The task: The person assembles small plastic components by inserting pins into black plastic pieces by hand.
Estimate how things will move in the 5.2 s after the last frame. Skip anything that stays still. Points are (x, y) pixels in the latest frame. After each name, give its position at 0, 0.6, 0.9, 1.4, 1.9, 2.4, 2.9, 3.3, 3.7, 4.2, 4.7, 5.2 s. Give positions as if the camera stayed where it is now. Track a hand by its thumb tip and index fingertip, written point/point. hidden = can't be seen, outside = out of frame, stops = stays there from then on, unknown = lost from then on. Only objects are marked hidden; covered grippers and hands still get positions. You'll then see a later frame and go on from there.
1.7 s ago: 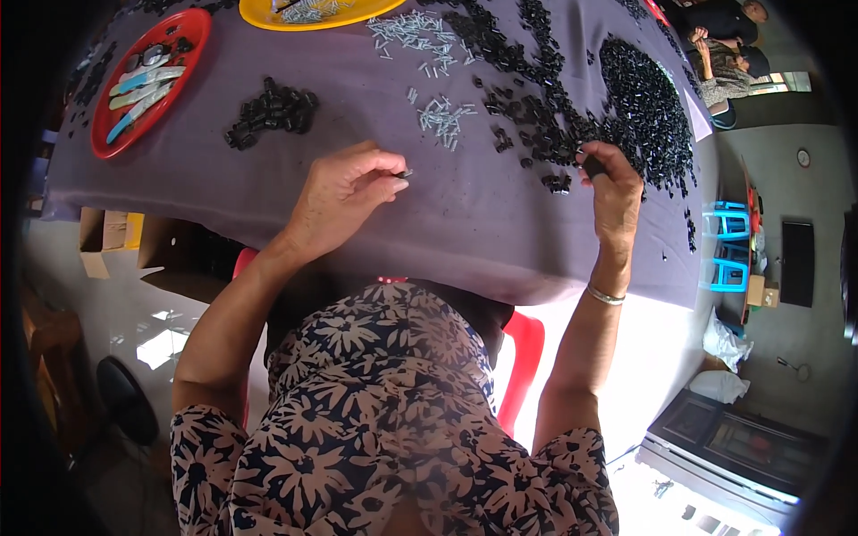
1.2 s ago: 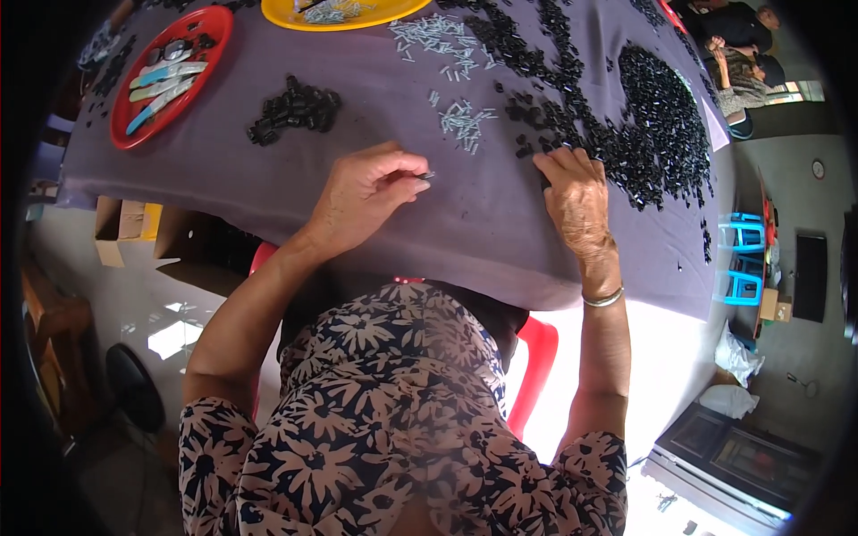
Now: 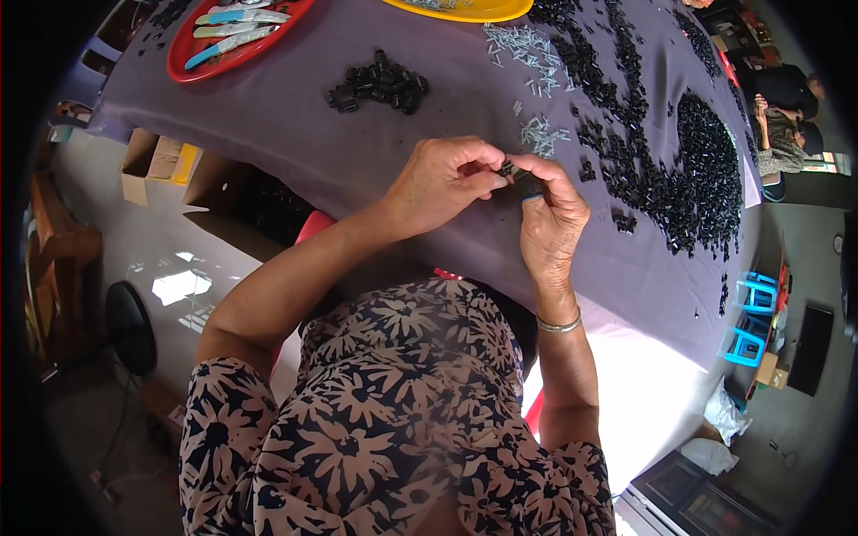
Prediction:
left hand: (500, 178)/(502, 169) (500, 180)/(500, 170) (502, 183)/(500, 175) (490, 196)/(506, 165) (483, 202)/(508, 147) (489, 201)/(519, 150) (481, 173)/(490, 163) (414, 102)/(420, 88) (443, 126)/(452, 112) (445, 133)/(455, 123) stops
right hand: (521, 173)/(516, 160) (523, 179)/(516, 166) (525, 177)/(514, 160) (516, 195)/(503, 180) (502, 192)/(502, 187) (500, 194)/(501, 195) (542, 191)/(530, 174) (571, 156)/(555, 131) (654, 241)/(646, 217) (605, 224)/(600, 189) (627, 212)/(620, 188) (599, 187)/(592, 174)

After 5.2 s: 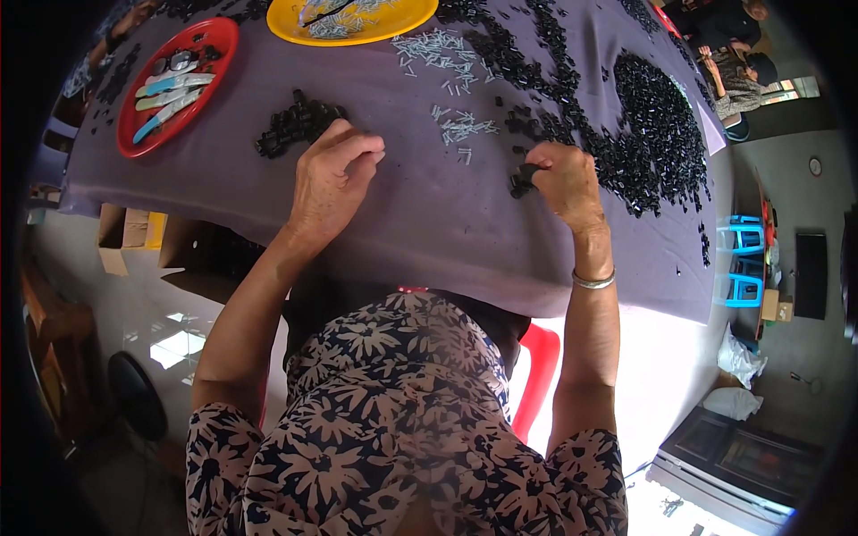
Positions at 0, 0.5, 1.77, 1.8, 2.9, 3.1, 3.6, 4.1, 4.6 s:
left hand: (376, 154)/(379, 141) (373, 153)/(378, 143) (418, 187)/(424, 173) (418, 189)/(426, 175) (423, 184)/(422, 172) (420, 185)/(421, 173) (408, 183)/(410, 167) (413, 184)/(416, 170) (415, 178)/(419, 169)
right hand: (541, 169)/(531, 158) (559, 176)/(540, 158) (506, 165)/(492, 151) (502, 165)/(488, 154) (448, 170)/(435, 163) (451, 167)/(434, 165) (437, 184)/(428, 160) (558, 196)/(545, 170) (527, 187)/(521, 175)

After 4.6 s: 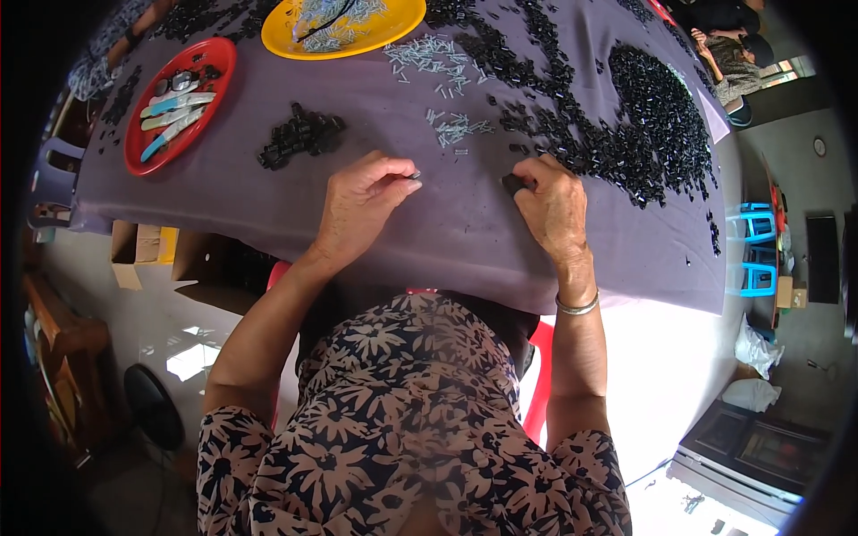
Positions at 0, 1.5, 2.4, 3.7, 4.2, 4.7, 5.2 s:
right hand: (527, 185)/(521, 172) (498, 199)/(484, 175) (513, 172)/(508, 173) (476, 203)/(474, 183) (485, 205)/(486, 185) (785, 429)/(786, 423) (725, 508)/(731, 496)

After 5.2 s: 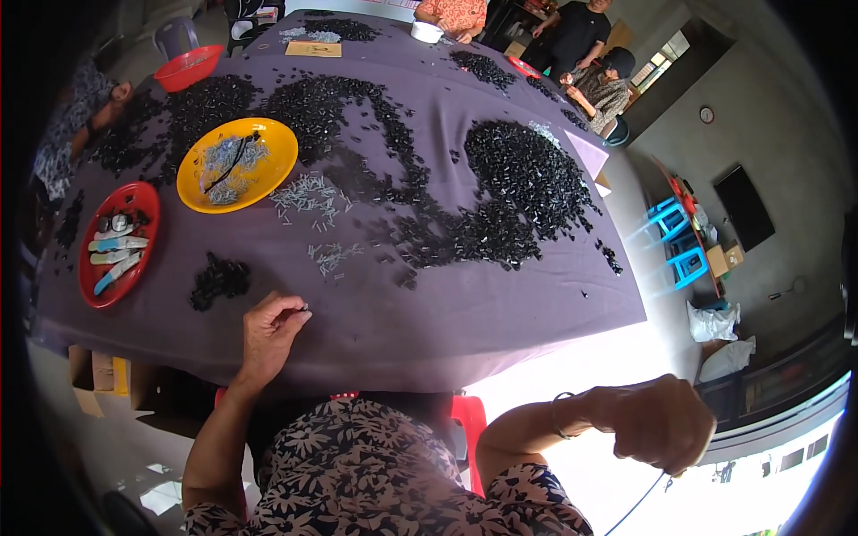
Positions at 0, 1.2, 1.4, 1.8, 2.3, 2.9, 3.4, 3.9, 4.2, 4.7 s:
left hand: (304, 315)/(303, 310) (302, 312)/(302, 307) (303, 315)/(301, 309) (302, 316)/(301, 311) (303, 314)/(302, 309) (302, 315)/(301, 310) (311, 313)/(309, 303) (315, 306)/(315, 295) (318, 310)/(316, 297) (316, 309)/(310, 287)
right hand: (682, 478)/(681, 466) (702, 468)/(686, 476) (677, 446)/(663, 444) (669, 469)/(652, 481) (390, 285)/(382, 280) (392, 290)/(383, 273) (390, 299)/(378, 281) (336, 283)/(326, 277) (332, 293)/(323, 284) (335, 297)/(320, 289)

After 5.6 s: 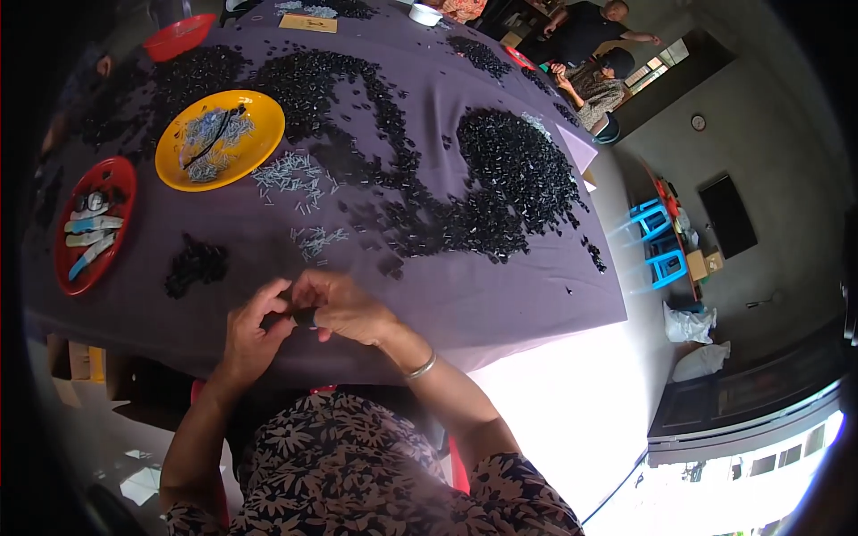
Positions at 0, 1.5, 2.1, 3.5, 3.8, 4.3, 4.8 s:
small black plastic piece: hidden hidden hidden hidden hidden (304, 319) (283, 285)
left hand: (289, 319)/(287, 286) (279, 315)/(268, 270) (262, 297)/(262, 284) (294, 309)/(290, 294) (305, 324)/(305, 307) (301, 329)/(305, 317) (281, 292)/(287, 282)
right hand: (315, 319)/(299, 305) (285, 301)/(282, 296) (315, 313)/(292, 300) (348, 291)/(327, 276) (335, 327)/(304, 306) (341, 307)/(323, 289) (356, 262)/(333, 254)

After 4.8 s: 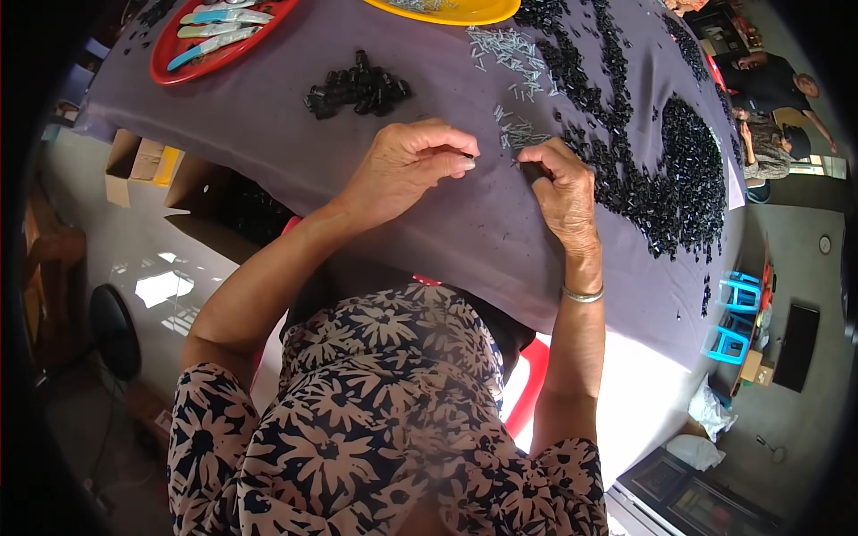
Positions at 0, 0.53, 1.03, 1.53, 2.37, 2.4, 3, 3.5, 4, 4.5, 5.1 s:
small black plastic piece: hidden hidden hidden hidden hidden hidden hidden (505, 147) (489, 156) (462, 162) hidden
left hand: (465, 163)/(476, 156) (471, 173)/(485, 136) (470, 180)/(483, 127) (462, 179)/(472, 130) (466, 176)/(474, 166) (467, 177)/(475, 167) (464, 178)/(471, 169) (472, 174)/(478, 164) (473, 163)/(476, 152) (452, 168)/(455, 131) (440, 185)/(463, 144)
right hand: (542, 174)/(527, 153) (511, 171)/(504, 164) (511, 183)/(487, 163) (506, 180)/(484, 154) (594, 218)/(580, 193) (594, 219)/(580, 192) (570, 204)/(564, 193) (504, 163)/(505, 143) (499, 161)/(495, 145) (485, 177)/(475, 151) (477, 188)/(466, 161)

